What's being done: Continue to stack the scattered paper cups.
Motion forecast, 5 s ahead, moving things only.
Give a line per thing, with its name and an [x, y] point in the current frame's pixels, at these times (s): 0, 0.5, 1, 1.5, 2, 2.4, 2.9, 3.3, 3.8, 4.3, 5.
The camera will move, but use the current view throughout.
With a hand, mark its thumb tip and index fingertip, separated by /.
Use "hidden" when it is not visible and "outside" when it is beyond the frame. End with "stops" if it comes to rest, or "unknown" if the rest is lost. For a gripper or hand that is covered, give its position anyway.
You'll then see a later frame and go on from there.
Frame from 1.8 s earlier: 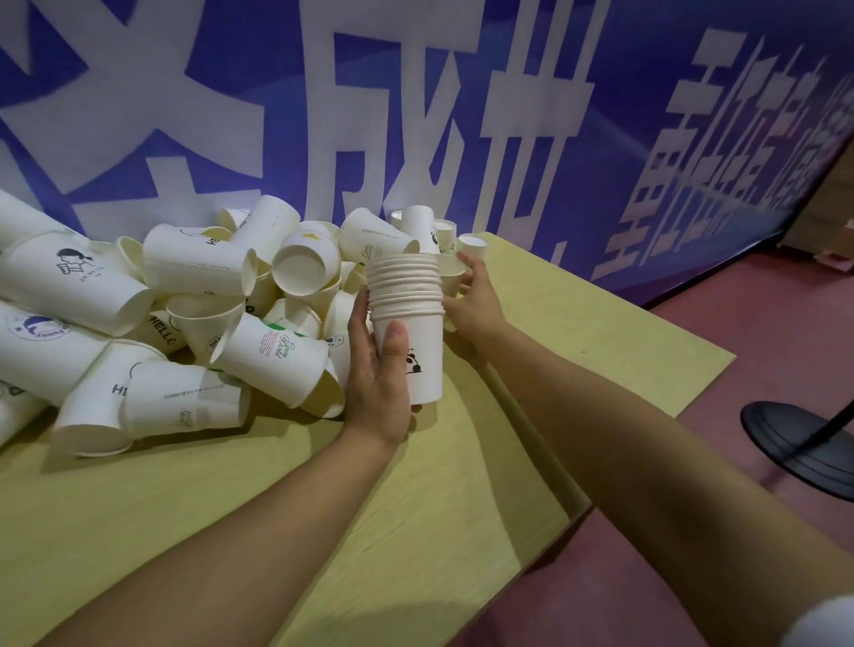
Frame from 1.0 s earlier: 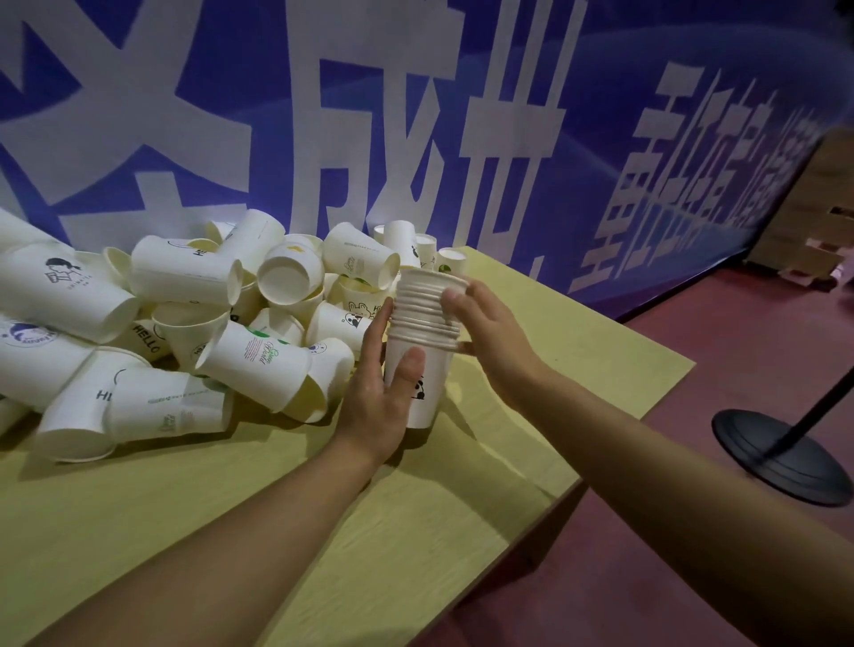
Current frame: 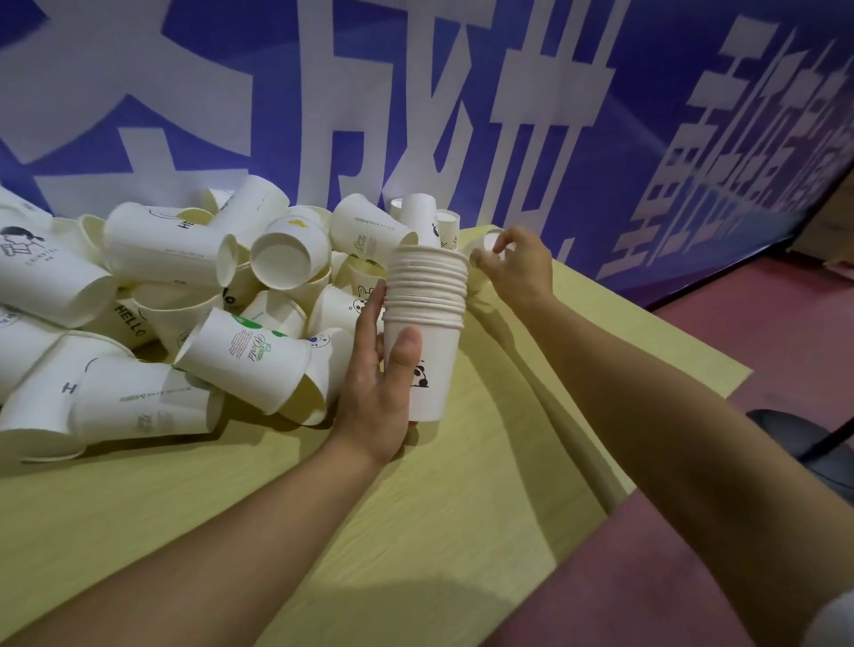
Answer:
stack of paper cups with panda print: [424, 334] [459, 377] [273, 531] [106, 531] outside outside outside outside outside outside outside
paper cup with green leaves: [486, 256] [517, 388] [279, 390] [70, 483] hidden hidden hidden hidden hidden hidden hidden
paper cup with green leaves and lettering: [244, 360] [244, 360] [244, 360] [239, 354] [233, 348] [228, 343] outside outside hidden hidden hidden
white paper cup with small print: [315, 380] [315, 380] [315, 380] [315, 380] [315, 380] [315, 380] [315, 380] [315, 380] [315, 380] [322, 388] [271, 301]
left hand: [421, 325]/[386, 282] [462, 379]/[415, 299] [264, 576]/[235, 383] [129, 610]/[44, 446] [80, 596]/outside outside [21, 646]/outside outside outside outside outside
right hand: [476, 247]/[492, 247] [510, 406]/[488, 322] [329, 369]/[406, 230] [221, 467]/[236, 378] [124, 434]/[105, 348] [214, 389]/[206, 295] [17, 354]/[50, 328] outside/[53, 275] [245, 380]/[256, 329] [351, 406]/[278, 359] [214, 316]/[257, 216]

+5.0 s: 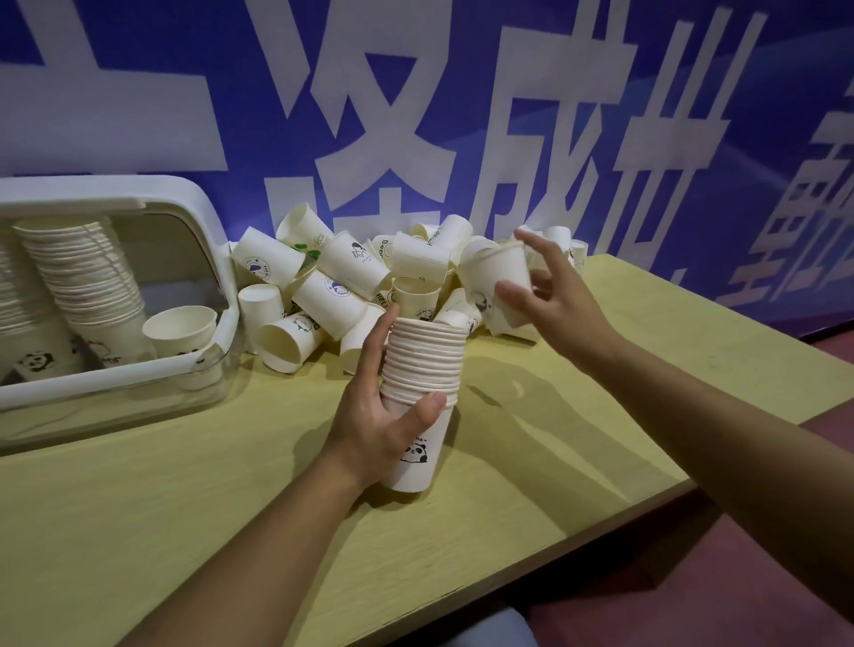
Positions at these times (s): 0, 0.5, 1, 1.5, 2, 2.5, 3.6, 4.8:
stack of paper cups with panda print: [419, 403] [389, 380] [386, 377] [392, 380] [398, 383] [437, 414] [542, 320] [283, 416]
paper cup with yellow star: [478, 251] [478, 251] [480, 258] [513, 333] [508, 375] [490, 264] hidden hidden
paper cup with green leaves: [533, 256] [533, 256] [533, 256] [533, 256] [533, 256] [533, 256] [654, 289] [179, 246]
left hand: [441, 393]/[395, 306] [421, 371]/[344, 285] [411, 368]/[342, 285] [418, 371]/[354, 285] [421, 373]/[357, 285] [461, 418]/[427, 308] [570, 319]/[516, 244] [310, 424]/[241, 299]
right hand: [498, 281]/[515, 233] [418, 313]/[407, 281] [466, 284]/[476, 244] [524, 362]/[544, 326] [507, 394]/[501, 330] [483, 280]/[527, 217] [619, 308]/[625, 281] [286, 282]/[312, 196]

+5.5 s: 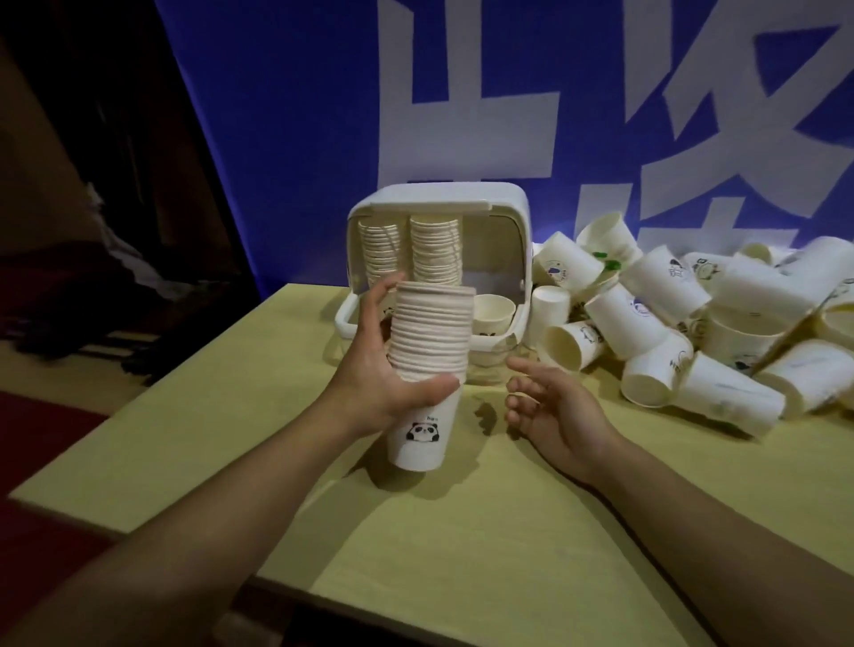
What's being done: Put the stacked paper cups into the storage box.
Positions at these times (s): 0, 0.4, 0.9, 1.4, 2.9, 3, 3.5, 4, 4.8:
stack of paper cups with panda print: [428, 374] [466, 243] [495, 280] [485, 287] [485, 295] stops
paper cup with blue round logo: [626, 321] [626, 321] [626, 321] [626, 321] [583, 391] [582, 393] [572, 393] [547, 391] [525, 238]
paper cup with black cartoon figure: [666, 284] [666, 284] [666, 284] [666, 284] [616, 328] [614, 328] [634, 314] [554, 337] [539, 180]
left hand: [456, 385]/[410, 275] [499, 257]/[422, 180] [519, 307]/[470, 233] [501, 317]/[457, 241] [555, 380]/[561, 333] [567, 390]/[576, 343] [581, 406]/[564, 346] [591, 393]/[534, 303] [552, 219]/[505, 181]
right hand: [511, 382]/[499, 363] [507, 388]/[496, 368] [503, 394]/[489, 381] [509, 393]/[496, 382] [607, 346]/[608, 294] [607, 343]/[610, 296] [640, 287]/[668, 254] [572, 357]/[585, 315] [555, 397]/[542, 390]

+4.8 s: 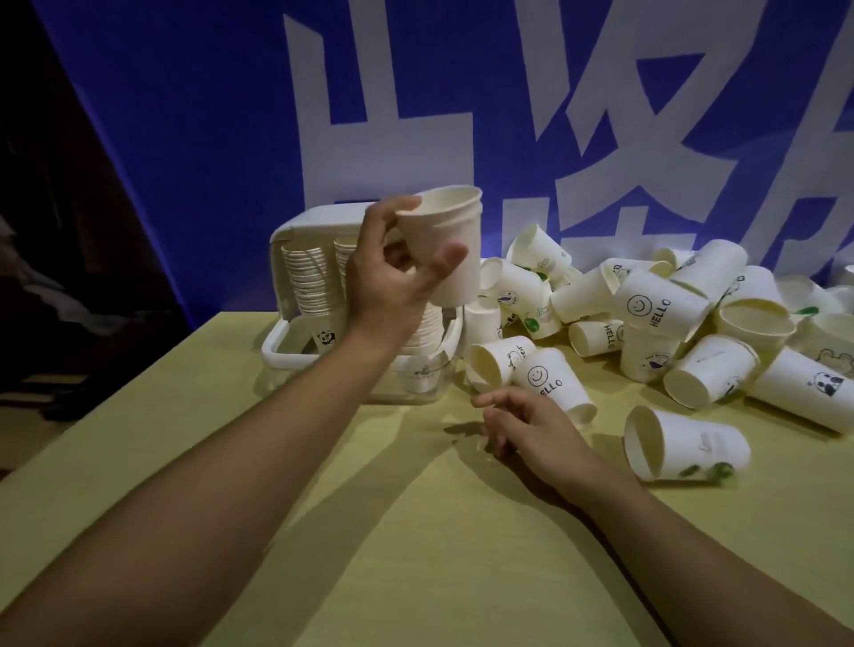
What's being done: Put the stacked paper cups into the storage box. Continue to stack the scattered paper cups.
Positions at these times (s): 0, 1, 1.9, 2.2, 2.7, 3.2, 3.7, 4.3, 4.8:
stack of paper cups with panda print: [422, 331] [415, 311] [420, 277] [417, 273] [419, 280] [419, 288] stops
paper cup with blue round logo: [444, 256] [412, 279] hidden hidden hidden hidden hidden hidden hidden
paper cup with black cartoon figure: [440, 203] [409, 259] hidden hidden hidden hidden hidden hidden hidden
tall stack of paper cups: [347, 273] [347, 273] [347, 273] [347, 273] [347, 273] [355, 281] [354, 276] [358, 294] [358, 294]
paper cup with HELLO smiley: [554, 387] [554, 387] [554, 387] [554, 387] [554, 387] [554, 387] [554, 387] [554, 387] [520, 387]
left hand: [458, 239]/[411, 204] [430, 303]/[389, 252] [445, 287]/[391, 264] [440, 287]/[388, 267] [424, 287]/[380, 272] [389, 284]/[338, 271] [364, 277]/[312, 269] [512, 416]/[520, 399] [489, 402]/[495, 380]
right hand: [486, 411]/[473, 406] [489, 413]/[473, 408] [490, 414]/[474, 410] [488, 416]/[471, 412] [486, 418]/[470, 416] [488, 419]/[471, 417] [489, 420]/[472, 418] [572, 369]/[562, 355] [529, 404]/[548, 331]

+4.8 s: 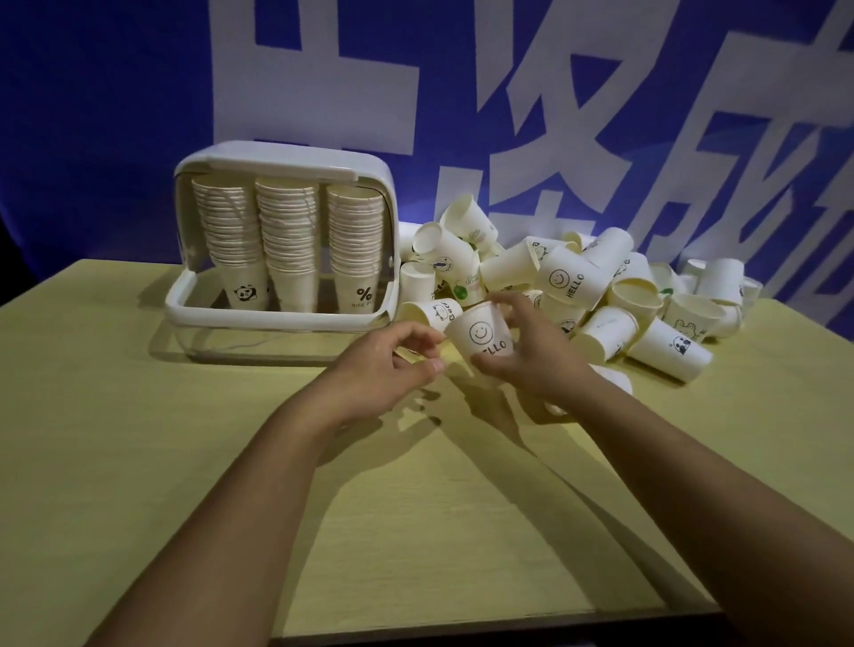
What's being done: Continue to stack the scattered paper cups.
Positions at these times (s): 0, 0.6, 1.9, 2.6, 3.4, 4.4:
paper cup with HELLO smiley: [482, 339] [538, 400] [698, 372] [690, 362] [701, 366] [663, 346]
paper cup with green leaves and fine text: [596, 386] [609, 413] [716, 334] hidden hidden hidden
white paper cup: [721, 282] [721, 282] [721, 282] [720, 278] [740, 260] hidden
left hand: [442, 357]/[446, 337] [564, 407]/[547, 327] [735, 360]/[700, 315] [718, 347]/[684, 308] [726, 355]/[703, 309] [686, 329]/[644, 292]
right hand: [472, 361]/[489, 294] [595, 431]/[580, 365] [765, 332]/[748, 323] [701, 273]/[744, 262] [731, 260]/[767, 221] [709, 325]/[742, 290]

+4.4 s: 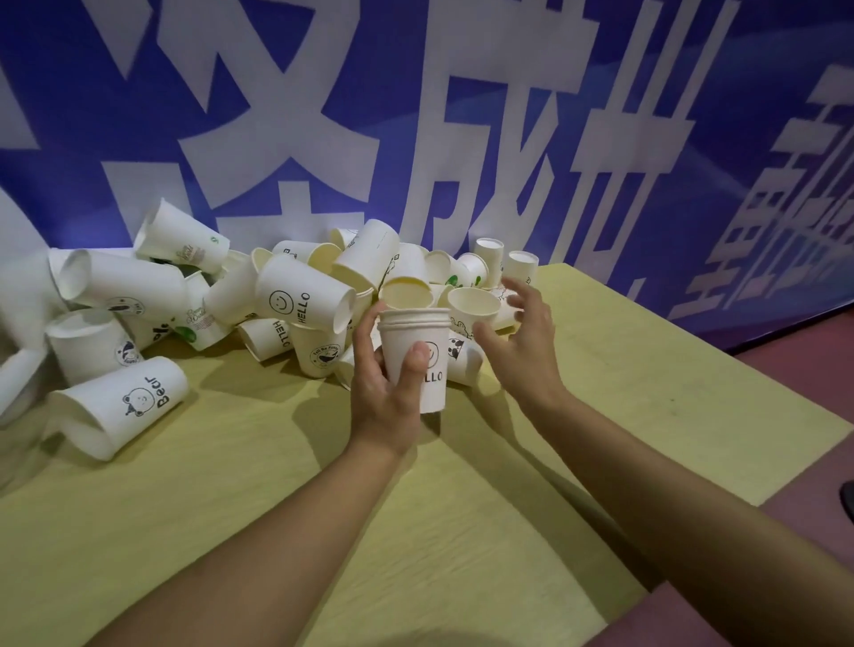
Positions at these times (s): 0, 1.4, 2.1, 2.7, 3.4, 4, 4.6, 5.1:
paper cup with HELLO smiley: [416, 364] [418, 361] [446, 377] [450, 382] [437, 363] [437, 363] [440, 365] [414, 352]
paper cup with rabbit print: [504, 310] [482, 307] [499, 284] [450, 284] hidden hidden hidden hidden
white paper cup: [520, 269] [520, 269] hidden hidden [518, 277] [515, 295] [495, 262] [408, 293]
left hand: [425, 345]/[388, 301] [434, 344]/[389, 297] [459, 363]/[427, 302] [462, 365]/[422, 295] [446, 349]/[408, 293] [445, 347]/[408, 294] [449, 351]/[412, 293] [425, 337]/[380, 290]
right hand: [474, 321]/[497, 276] [484, 297]/[471, 279] [487, 281]/[507, 236] [459, 301]/[476, 236] [513, 275]/[529, 243] [515, 312]/[535, 268] [487, 268]/[503, 225] [450, 289]/[432, 276]

